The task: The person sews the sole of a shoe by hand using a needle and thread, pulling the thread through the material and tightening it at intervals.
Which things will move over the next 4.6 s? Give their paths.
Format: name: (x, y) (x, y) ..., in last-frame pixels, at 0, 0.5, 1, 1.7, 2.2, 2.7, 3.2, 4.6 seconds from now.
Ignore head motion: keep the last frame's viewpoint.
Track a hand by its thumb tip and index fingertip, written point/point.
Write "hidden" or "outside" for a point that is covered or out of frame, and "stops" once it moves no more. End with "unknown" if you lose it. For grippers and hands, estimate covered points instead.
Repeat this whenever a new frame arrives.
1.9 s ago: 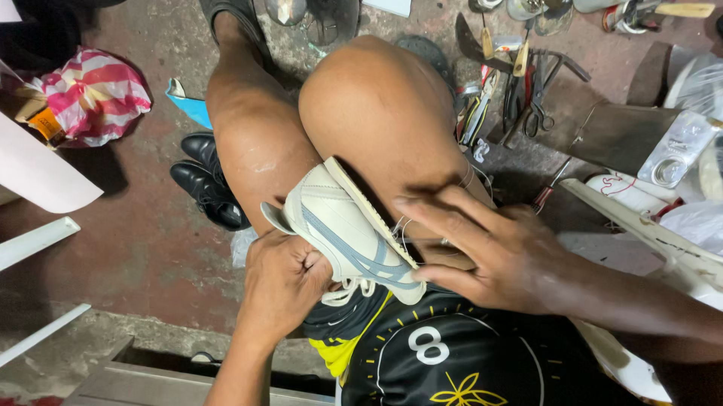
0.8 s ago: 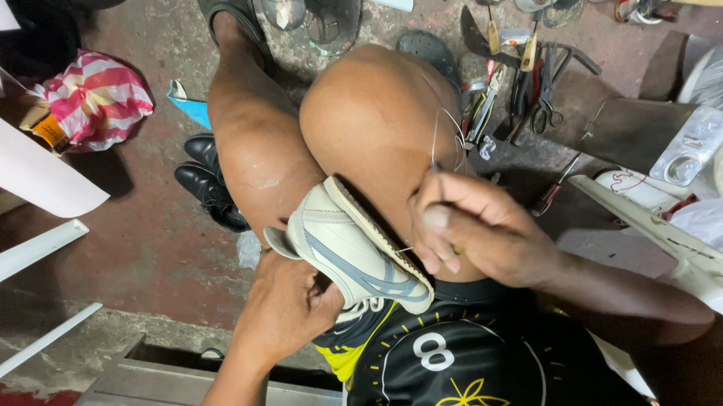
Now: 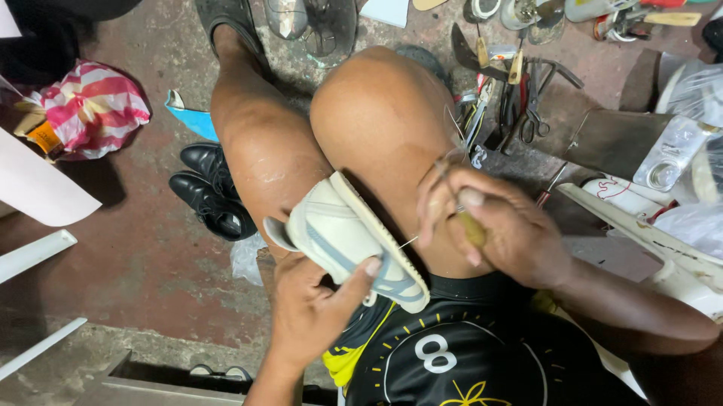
cream sneaker with grey-blue stripes: (350, 242) (347, 277) (347, 277) (346, 239) (349, 234) (348, 245) (366, 240) (353, 238)
wooden-handled sewing awl: (468, 223) (476, 278) (395, 303) (421, 249) (428, 249) (436, 249) (448, 229) hidden
white sewing thread: (409, 241) (394, 254) (411, 220) (411, 220) (411, 220) (282, 262) (403, 211) (411, 201)
left hand: (371, 266)/(368, 256) (303, 292)/(322, 260) (316, 289)/(330, 257) (372, 282)/(355, 247) (378, 271)/(356, 252) (256, 254)/(265, 255) (336, 257)/(337, 246) (342, 260)/(348, 254)
right hand: (471, 194)/(454, 220) (446, 277)/(418, 261) (413, 305)/(368, 288) (428, 247)/(396, 239) (410, 263)/(390, 243) (411, 258)/(401, 247) (424, 243)/(410, 234) (417, 262)/(398, 240)

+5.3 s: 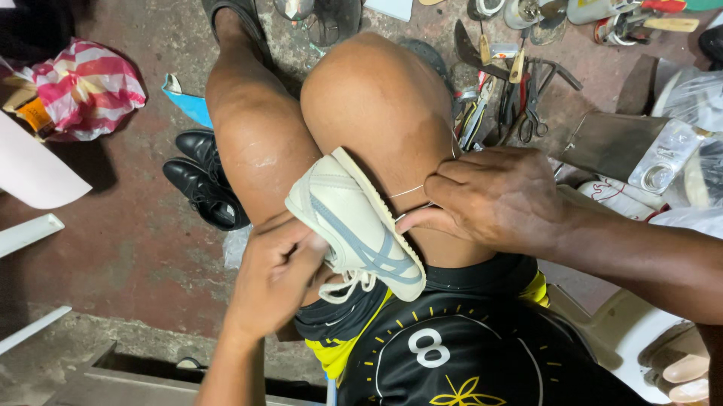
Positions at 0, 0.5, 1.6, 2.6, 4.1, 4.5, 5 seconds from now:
cream sneaker with grey-blue stripes: (355, 226) (345, 227) (329, 238) (333, 224) (348, 227) stops
wooden-handled sewing awl: hidden hidden (412, 262) hidden (419, 237) (415, 237) (438, 229)
white sewing thread: (407, 192) (419, 208) (309, 262) (419, 210) (269, 245) (283, 237) (397, 231)
left hand: (325, 241)/(331, 253) (345, 247)/(281, 239) (273, 275)/(257, 231) (424, 293)/(367, 195) (219, 240)/(196, 284) (250, 244)/(256, 235) (322, 251)/(308, 246)
right hand: (411, 232)/(453, 202) (458, 221)/(507, 195) (400, 272)/(399, 258) (701, 45)/(708, 27) (369, 263)/(381, 198) (372, 272)/(383, 204) (427, 284)/(417, 175)

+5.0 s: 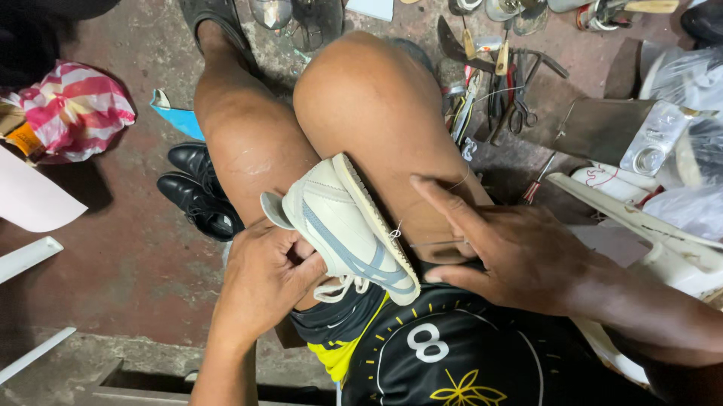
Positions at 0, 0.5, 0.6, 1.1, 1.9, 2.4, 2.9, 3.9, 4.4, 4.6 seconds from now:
cream sneaker with grey-blue stripes: (345, 230) (343, 227) (343, 231) (347, 237) (330, 247) (325, 281) (325, 268) (337, 230) (339, 220) (340, 237)
wooden-handled sewing awl: (437, 227) (463, 218) (477, 195) (476, 201) (475, 210) (369, 300) (360, 293) hidden hidden (414, 220)
white sewing thread: (396, 231) (406, 222) (412, 216) (393, 225) (398, 223) (374, 242) (374, 242) (374, 242) (374, 242) (351, 254)
left hand: (323, 253)/(308, 249) (320, 254)/(310, 261) (320, 257)/(320, 252) (336, 269)/(340, 246) (326, 271)/(330, 250) (280, 297)/(297, 237) (299, 286)/(312, 249) (365, 261)/(340, 244) (361, 254)/(331, 247) (277, 257)/(286, 256)
right hand: (429, 282)/(414, 174) (429, 229)/(436, 224) (443, 208)/(453, 215) (402, 210)/(412, 223) (464, 181)/(442, 176) (396, 299)/(355, 290) (383, 301)/(339, 285) (402, 236)/(379, 223) (372, 230)/(377, 223) (390, 233)/(386, 224)

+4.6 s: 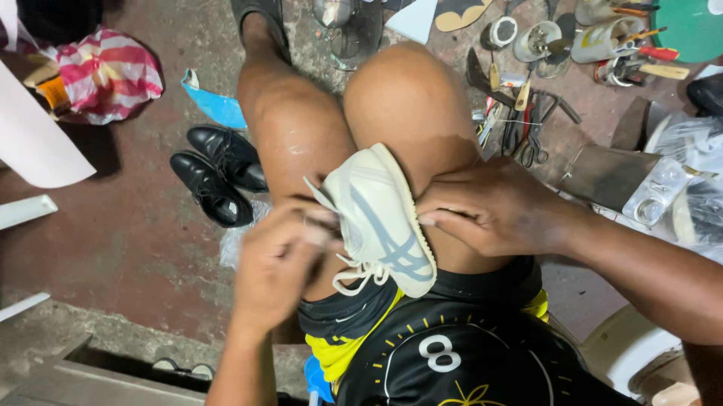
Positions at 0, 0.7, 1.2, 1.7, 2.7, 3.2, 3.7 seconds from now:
cream sneaker with grey-blue stripes: (378, 220) (389, 220) (375, 216) (369, 217) (372, 214) (371, 209) (382, 196)
wooden-handled sewing awl: (454, 212) (467, 209) hidden hidden (435, 195) hidden hidden
white sewing thread: (408, 227) (322, 259) (484, 159) (469, 165) (434, 190) (456, 182) (481, 192)
left hand: (317, 229)/(323, 231) (309, 266)/(308, 262) (349, 226)/(346, 225) (342, 235)/(338, 243) (345, 236)/(336, 242) (376, 238)/(336, 223) (431, 218)/(432, 206)
right hand: (428, 223)/(425, 213) (442, 220)/(432, 211) (438, 223)/(419, 211) (437, 235)/(417, 210) (424, 219)/(462, 189) (474, 203)/(523, 180) (454, 247)/(455, 210)

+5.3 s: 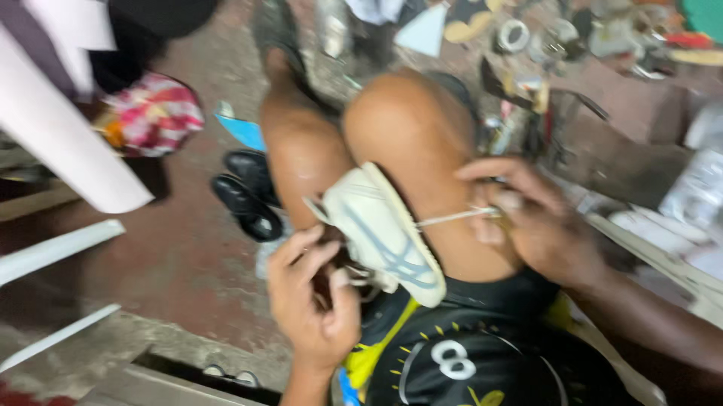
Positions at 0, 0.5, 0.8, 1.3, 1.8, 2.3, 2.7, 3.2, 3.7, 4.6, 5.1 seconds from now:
cream sneaker with grey-blue stripes: (382, 235) (377, 219) (381, 221) (388, 226) (373, 226) (370, 227) (371, 232) (369, 233) (363, 266) (358, 247) (369, 235)
wooden-handled sewing awl: (495, 213) (478, 214) (469, 214) (455, 215) (475, 199) (503, 176) (495, 195) (485, 217) (491, 257) (414, 264) (429, 238)
white sewing thread: (443, 219) (379, 219) (347, 219) (431, 213) (419, 222) (447, 196) (422, 228) (423, 222) (410, 232) (433, 198) (433, 198)
left hand: (346, 265)/(341, 244) (347, 235)/(339, 254) (315, 223)/(303, 261) (351, 239)/(352, 222) (353, 240)/(344, 246) (357, 250)/(356, 233) (367, 259)/(372, 245) (375, 247)/(374, 236) (313, 266)/(335, 225) (348, 259)/(354, 235) (388, 269)/(371, 240)

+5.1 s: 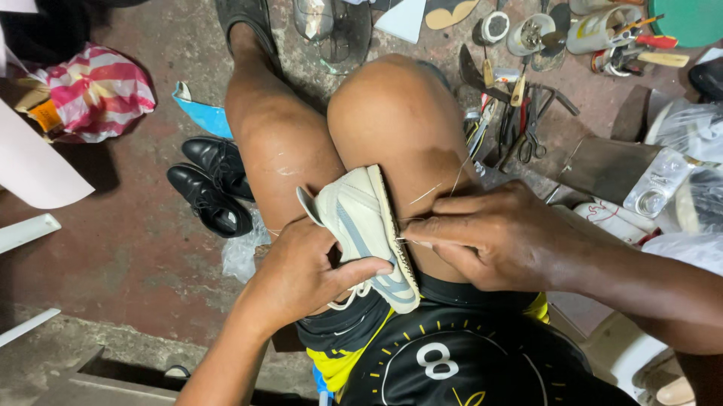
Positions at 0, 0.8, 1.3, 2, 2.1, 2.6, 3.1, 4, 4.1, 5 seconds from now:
cream sneaker with grey-blue stripes: (364, 235) (366, 236) (383, 234) (370, 233) (369, 230) (364, 228) (367, 233) (363, 219) (368, 216) (367, 241)
wooden-handled sewing awl: (432, 240) (448, 235) (466, 215) (432, 232) (429, 230) hidden hidden (483, 183) (482, 191) (473, 267)
white sewing thread: (429, 193) (317, 251) (326, 256) (439, 178) (440, 175) (433, 173) (424, 187) (448, 201) (448, 199) (426, 276)
left hand: (386, 272)/(366, 240) (299, 243)/(314, 254) (335, 261)/(321, 243) (348, 233)/(345, 251) (349, 239)/(348, 252) (344, 249)/(350, 252) (343, 246)/(343, 254) (426, 239)/(428, 221) (416, 236)/(416, 228) (429, 286)/(417, 207)
right hand: (431, 244)/(407, 232) (427, 240)/(414, 232) (438, 224)/(426, 215) (438, 237)/(420, 224) (438, 235)/(418, 220) (427, 251)/(410, 222) (415, 236)/(460, 207) (461, 229)/(507, 202) (456, 269)/(453, 224) (438, 287)/(442, 281)

